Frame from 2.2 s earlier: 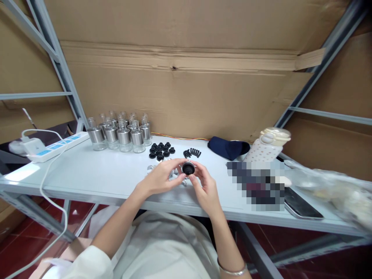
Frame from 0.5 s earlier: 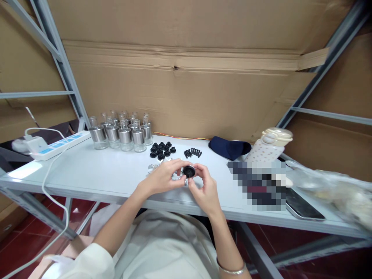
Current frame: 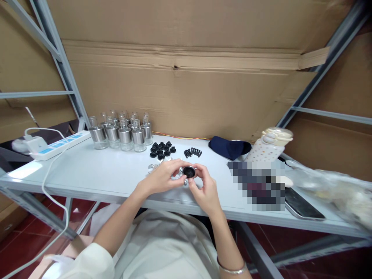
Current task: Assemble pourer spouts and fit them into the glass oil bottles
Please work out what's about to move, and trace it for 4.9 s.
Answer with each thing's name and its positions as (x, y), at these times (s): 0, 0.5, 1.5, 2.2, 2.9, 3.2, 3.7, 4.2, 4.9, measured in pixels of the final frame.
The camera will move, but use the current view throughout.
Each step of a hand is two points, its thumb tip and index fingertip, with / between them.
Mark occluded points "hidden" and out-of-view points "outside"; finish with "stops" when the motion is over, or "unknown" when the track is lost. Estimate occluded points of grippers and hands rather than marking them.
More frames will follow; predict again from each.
black pourer stopper: (189, 172) (189, 172) (187, 173) (189, 173) (189, 171) (188, 171) (180, 160) (180, 160) (180, 163)
silver pourer spout: hidden hidden hidden (189, 165) (190, 165) (188, 165) (179, 153) (182, 152) (184, 156)
black pourer lever: (201, 153) (201, 153) (201, 153) (201, 153) (201, 153) (201, 153) (200, 153) (195, 145) (186, 147)
left hand: (183, 176)/(193, 168) (183, 177)/(192, 169) (182, 178)/(188, 172) (183, 176)/(186, 170) (190, 180)/(191, 167) (189, 177)/(187, 167) (177, 163)/(179, 156) (177, 163)/(186, 156) (178, 166)/(188, 160)
right hand: (191, 179)/(191, 169) (191, 179)/(191, 169) (190, 180)/(190, 170) (189, 179)/(190, 167) (190, 174)/(192, 172) (197, 168)/(192, 167) (203, 152)/(202, 153) (197, 143)/(197, 143) (186, 143)/(186, 146)

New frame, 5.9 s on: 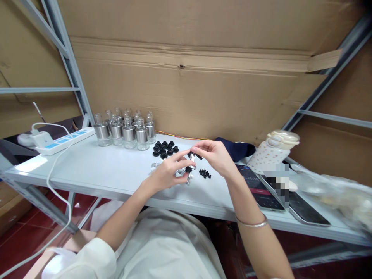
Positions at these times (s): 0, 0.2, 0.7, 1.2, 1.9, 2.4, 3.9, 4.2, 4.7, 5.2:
black pourer stopper: (188, 169) (187, 168) (188, 167) (188, 169) (189, 170) (189, 169) (191, 174) (191, 180) (191, 182) (191, 183)
silver pourer spout: (191, 161) (190, 160) (192, 158) (192, 161) (193, 161) (192, 160) (194, 166) (193, 170) (194, 172) (195, 173)
black pourer lever: (192, 153) (192, 151) (194, 151) (196, 152) (197, 154) (196, 154) (198, 160) (195, 164) (198, 167) (199, 169)
left hand: (184, 171)/(195, 167) (184, 169)/(193, 165) (184, 169)/(194, 166) (184, 170)/(195, 168) (185, 172)/(196, 168) (185, 171)/(196, 167) (186, 178)/(196, 171) (187, 182)/(195, 176) (188, 185)/(196, 178) (189, 187)/(196, 180)
right hand: (191, 149)/(193, 153) (192, 150)/(194, 153) (196, 158)/(194, 151) (200, 155)/(199, 154) (199, 156)/(197, 155) (198, 159)/(196, 155) (190, 174)/(197, 157) (189, 178)/(195, 163) (192, 179)/(198, 168) (197, 177)/(200, 173)

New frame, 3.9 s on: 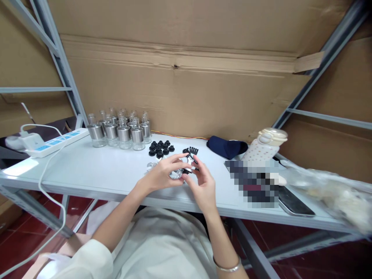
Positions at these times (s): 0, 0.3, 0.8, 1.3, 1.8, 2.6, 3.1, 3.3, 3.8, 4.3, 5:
black pourer stopper: (186, 172) (186, 178) (186, 180) (187, 181) (188, 177) (186, 177) (187, 176) (188, 176) (213, 172) (212, 175) (198, 150)
silver pourer spout: (189, 164) (189, 168) (190, 171) (190, 172) (190, 170) (189, 169) (188, 168) (188, 168) (217, 166) (216, 168) (198, 143)
black pourer lever: (192, 159) (190, 162) (192, 165) (193, 167) (193, 164) (190, 162) (191, 162) (191, 161) (219, 160) (220, 161) (203, 134)
glass oil bottle with steel sleeve: (137, 136) (137, 136) (137, 136) (137, 136) (137, 136) (137, 136) (137, 136) (138, 135) (158, 131) (196, 177) (193, 174)
left hand: (182, 176)/(191, 170) (183, 180)/(190, 175) (183, 183)/(191, 176) (184, 185)/(192, 178) (184, 182)/(191, 175) (186, 179)/(187, 170) (139, 123)/(136, 114) (138, 124)/(138, 121) (152, 107)/(149, 101) (197, 161)/(201, 155) (201, 174)/(188, 145)
right hand: (186, 172)/(192, 156) (185, 176)/(190, 161) (187, 177)/(193, 166) (192, 175)/(195, 171) (187, 178)/(194, 169) (188, 175)/(192, 169) (190, 179)/(185, 170) (190, 179)/(187, 169) (214, 176)/(215, 167) (219, 179)/(215, 167) (194, 160)/(198, 142)

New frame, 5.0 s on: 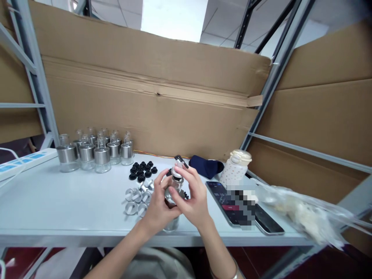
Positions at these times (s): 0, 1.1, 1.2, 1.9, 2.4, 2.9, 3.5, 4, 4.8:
silver pourer spout: (177, 169) (178, 177) (177, 176) (179, 177) (144, 133) (119, 136) (114, 138) stops
black pourer lever: (181, 160) (181, 168) (181, 168) (183, 170) (146, 123) (120, 130) (116, 133) stops
glass oil bottle with steel sleeve: (172, 203) (171, 206) (171, 206) (172, 206) (146, 175) (118, 158) (115, 160) (118, 158) (118, 158)
silver pourer spout: hidden hidden hidden hidden hidden hidden hidden (168, 189) (182, 210)
left hand: (182, 201)/(168, 171) (183, 206)/(175, 174) (184, 207)/(175, 176) (185, 207)/(175, 176) (163, 163)/(144, 134) (127, 149)/(118, 135) (131, 149)/(121, 136) (163, 192)/(175, 192) (188, 222)/(178, 213)
right hand: (174, 187)/(176, 169) (173, 190)/(173, 179) (174, 190)/(173, 179) (176, 192)/(178, 180) (192, 193)/(196, 184) (182, 193)/(185, 184) (184, 192)/(179, 189) (190, 193)/(186, 192) (182, 199)/(179, 199)

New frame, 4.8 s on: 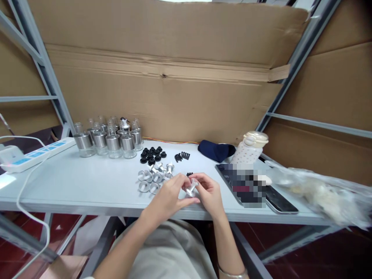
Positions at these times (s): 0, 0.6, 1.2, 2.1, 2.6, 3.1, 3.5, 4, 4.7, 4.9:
silver pourer spout: (191, 188) (187, 184) (187, 183) (182, 176) (181, 176) (181, 178) (183, 181) (182, 183) stops
small black spout plug: hidden hidden hidden (197, 178) (197, 175) (187, 171) (190, 174) (188, 175) (183, 174) (183, 174)
left hand: (197, 198)/(188, 190) (188, 197)/(189, 186) (186, 195)/(189, 181) (183, 189)/(180, 175) (183, 188)/(178, 177) (182, 189)/(177, 168) (182, 192)/(183, 172) (183, 190)/(181, 177) (181, 190)/(177, 177) (181, 188)/(178, 176)
right hand: (192, 179)/(188, 179) (190, 179)/(187, 177) (192, 177)/(186, 175) (198, 179)/(194, 178) (198, 176)/(198, 176) (190, 175)/(186, 171) (192, 174)/(191, 172) (188, 179)/(186, 176) (180, 189)/(182, 174) (181, 187)/(182, 174)

